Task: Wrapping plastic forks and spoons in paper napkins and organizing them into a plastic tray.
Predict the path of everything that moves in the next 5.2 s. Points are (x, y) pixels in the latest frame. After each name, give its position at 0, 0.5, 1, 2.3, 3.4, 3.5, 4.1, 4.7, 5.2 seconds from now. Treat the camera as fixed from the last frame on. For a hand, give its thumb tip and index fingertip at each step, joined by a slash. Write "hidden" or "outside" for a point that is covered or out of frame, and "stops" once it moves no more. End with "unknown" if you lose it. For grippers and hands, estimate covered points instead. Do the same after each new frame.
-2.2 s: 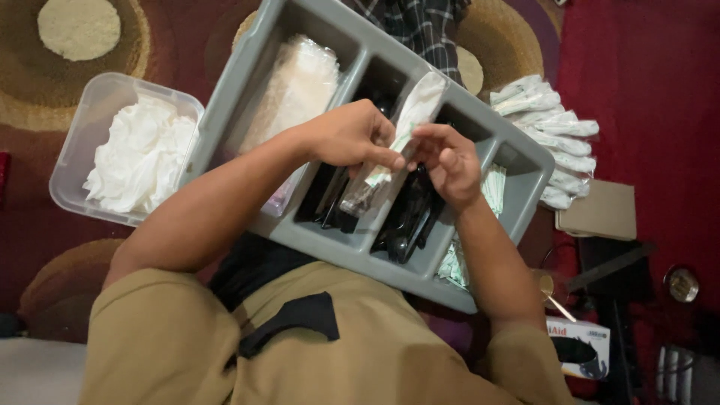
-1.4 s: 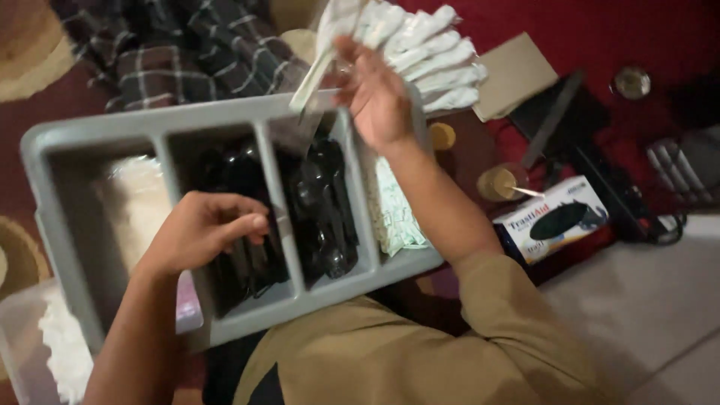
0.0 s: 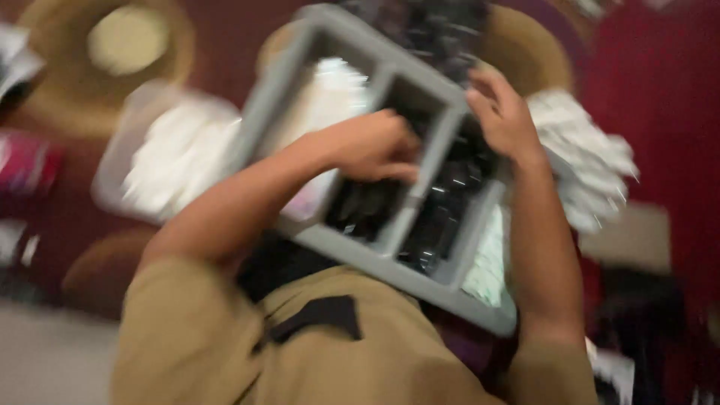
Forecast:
gray plastic cutlery tray: (388, 174) (402, 160) (390, 168) (386, 158) stops
white paper napkin: hidden hidden (211, 118) (454, 126) (468, 131) (471, 132) (445, 160) (466, 155) (458, 155)
left hand: (418, 177)/(399, 169) (181, 90)/(178, 96) (211, 113)/(207, 119) (440, 110)/(441, 108) (440, 119)/(440, 111) (436, 118)/(434, 112) (438, 164)/(448, 117) (431, 150)/(439, 118) (420, 149)/(415, 140)
right hand: (475, 94)/(478, 75) (458, 84)/(472, 76) (438, 84)/(454, 74) (483, 147)/(481, 82) (521, 113)/(529, 103) (525, 114)/(531, 105) (470, 133)/(472, 124) (502, 139)/(505, 131) (530, 135)/(531, 131)

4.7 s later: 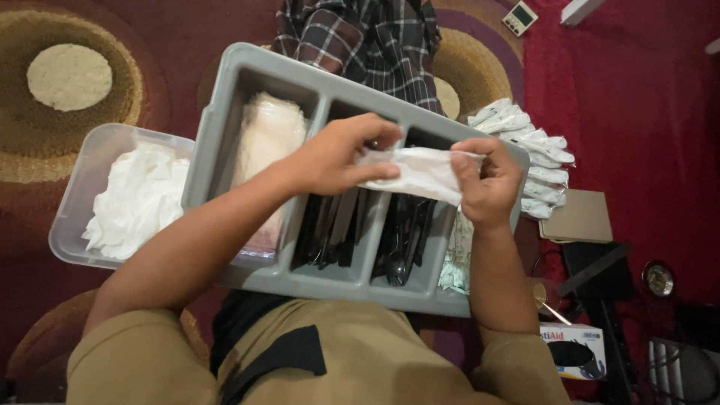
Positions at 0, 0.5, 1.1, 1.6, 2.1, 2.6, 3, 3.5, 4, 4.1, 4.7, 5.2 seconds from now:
white paper napkin: (425, 173) (417, 175) (408, 190) (401, 142) (382, 175) (444, 140) (465, 133) (453, 142) (446, 145) (445, 146) (437, 152) (427, 158)
black plastic fork: hidden hidden hidden hidden hidden hidden hidden hidden hidden hidden (372, 165) (391, 187)
left hand: (395, 175)/(396, 145) (383, 175)/(377, 167) (407, 217)/(421, 157) (385, 132)/(390, 138) (391, 140)/(395, 153) (365, 142)/(356, 139) (354, 169)/(341, 166) (325, 163)/(325, 172) (349, 161)/(340, 174) (353, 164)/(343, 175) (374, 153)/(378, 154) (409, 174)/(409, 164)
right hand: (453, 154)/(453, 147) (475, 147)/(474, 144) (423, 187)/(425, 180) (484, 144)/(479, 132) (421, 210)/(403, 137) (471, 151)/(480, 102) (499, 143)/(511, 100) (485, 150)/(495, 104) (475, 151)/(485, 106) (474, 152)/(484, 107) (457, 161)/(458, 114) (416, 186)/(442, 124)

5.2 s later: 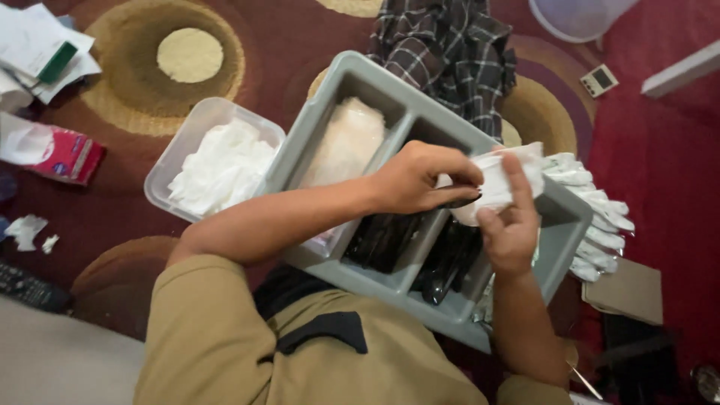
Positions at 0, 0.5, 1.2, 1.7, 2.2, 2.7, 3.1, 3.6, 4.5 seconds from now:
white paper napkin: (497, 182) (498, 188) (485, 179) (494, 173) (494, 171) (497, 168) (484, 167) (490, 141) (493, 157)
black plastic fork: (459, 200) (466, 204) (474, 202) (485, 185) (482, 179) (481, 175) (475, 176) (472, 159) (479, 172)
left hand: (478, 192)/(481, 183) (487, 208)/(491, 184) (465, 196)/(454, 193) (458, 204)/(459, 178) (456, 191)/(463, 164) (452, 187)/(460, 157) (460, 185)/(467, 152) (460, 159)/(463, 125) (465, 178)/(468, 149)
right hand: (478, 207)/(516, 156) (459, 203)/(507, 160) (490, 182)/(538, 147) (498, 173)/(549, 144) (504, 171)/(554, 144) (526, 172)/(560, 143) (471, 183)/(504, 149) (455, 216)/(485, 177) (511, 203)/(518, 154)

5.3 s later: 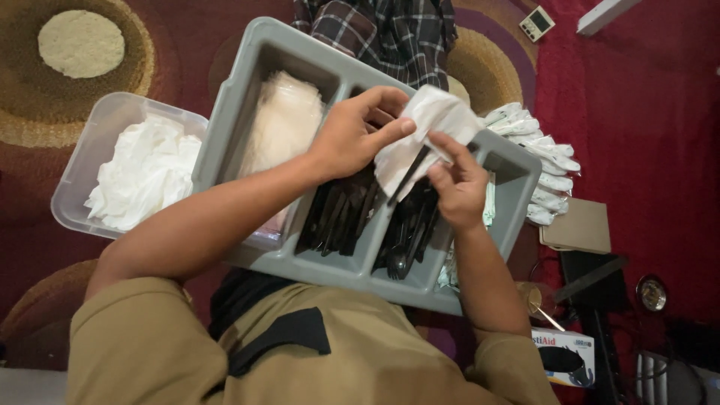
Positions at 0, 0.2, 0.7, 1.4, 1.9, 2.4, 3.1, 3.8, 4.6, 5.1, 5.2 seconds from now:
white paper napkin: (421, 137) (407, 150) (405, 159) (398, 165) (400, 164) (395, 165) (391, 166) (396, 161) (399, 168) (401, 179) (405, 170)
black plastic fork: (413, 166) (400, 182) (396, 185) (395, 186) (397, 183) (399, 184) (401, 181) (404, 178) (397, 190) stops
left hand: (412, 124)/(405, 102) (408, 131)/(403, 102) (409, 137)/(412, 132) (404, 145)/(405, 137) (405, 135)/(404, 131) (402, 134)/(401, 130) (403, 130)/(402, 125) (400, 125)/(405, 123) (403, 130)/(411, 127) (410, 144)/(414, 135) (416, 150)/(416, 128)
right hand: (430, 165)/(437, 131) (402, 173)/(413, 143) (395, 172)/(403, 150) (391, 185)/(397, 168) (420, 171)/(431, 136) (407, 179)/(446, 124) (390, 184)/(437, 126) (414, 170)/(443, 133) (405, 167)/(425, 142) (404, 175)/(428, 140) (415, 174)/(441, 135)

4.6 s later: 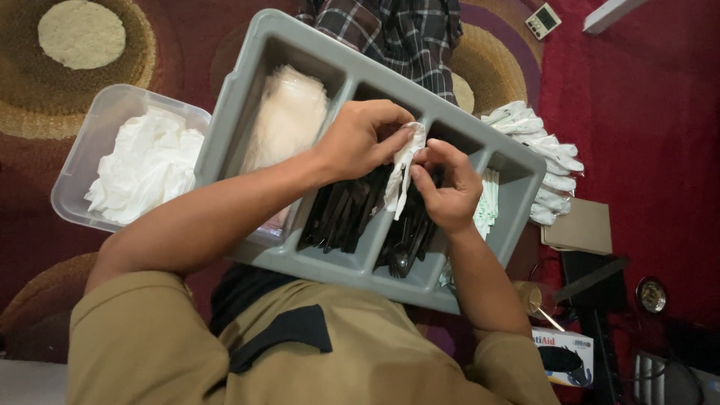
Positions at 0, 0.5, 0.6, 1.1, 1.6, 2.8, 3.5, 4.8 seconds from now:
white paper napkin: (403, 165) (404, 177) (409, 167) (421, 137) (436, 126) (442, 129) stops
black plastic fork: (401, 187) (401, 189) (401, 190) hidden hidden hidden (426, 151) hidden
left hand: (408, 127)/(416, 123) (415, 140)/(419, 132) (421, 147)/(421, 124) (407, 147)/(406, 139) (404, 158)/(406, 160) (429, 189)/(422, 181) (414, 167)/(415, 155) (409, 163)/(409, 159)
right hand: (409, 164)/(430, 139) (408, 172)/(433, 137) (418, 171)/(445, 132) (428, 168)/(466, 121) (432, 161)/(474, 116) (431, 146)/(481, 113) (433, 152)/(485, 122) (431, 153)/(485, 117)

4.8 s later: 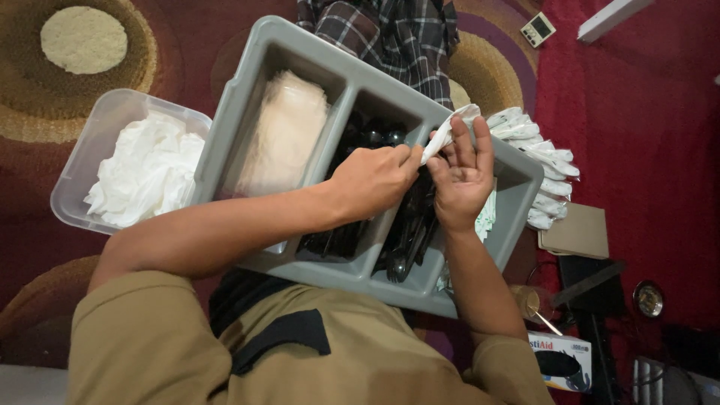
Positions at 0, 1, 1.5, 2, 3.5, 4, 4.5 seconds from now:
gray plastic cutlery tray: (363, 173) (363, 173) (363, 173) (363, 173) (363, 173) (379, 181) (306, 164)
white paper napkin: (444, 133) (445, 134) (449, 136) (442, 131) (475, 114) (542, 144) (494, 125)
black plastic fork: hidden hidden (436, 151) hidden (458, 137) (527, 154) (480, 138)
left hand: (409, 167)/(408, 162) (419, 169)/(425, 151) (417, 175)/(420, 171) (414, 173)/(408, 172) (220, 93)/(208, 79) (382, 114)/(373, 78) (290, 54)/(284, 46)
right hand: (430, 157)/(483, 122) (430, 153)/(490, 120) (436, 153)/(496, 122) (427, 156)/(477, 118) (458, 129)/(505, 105) (560, 134)/(612, 127) (466, 98)/(487, 97)

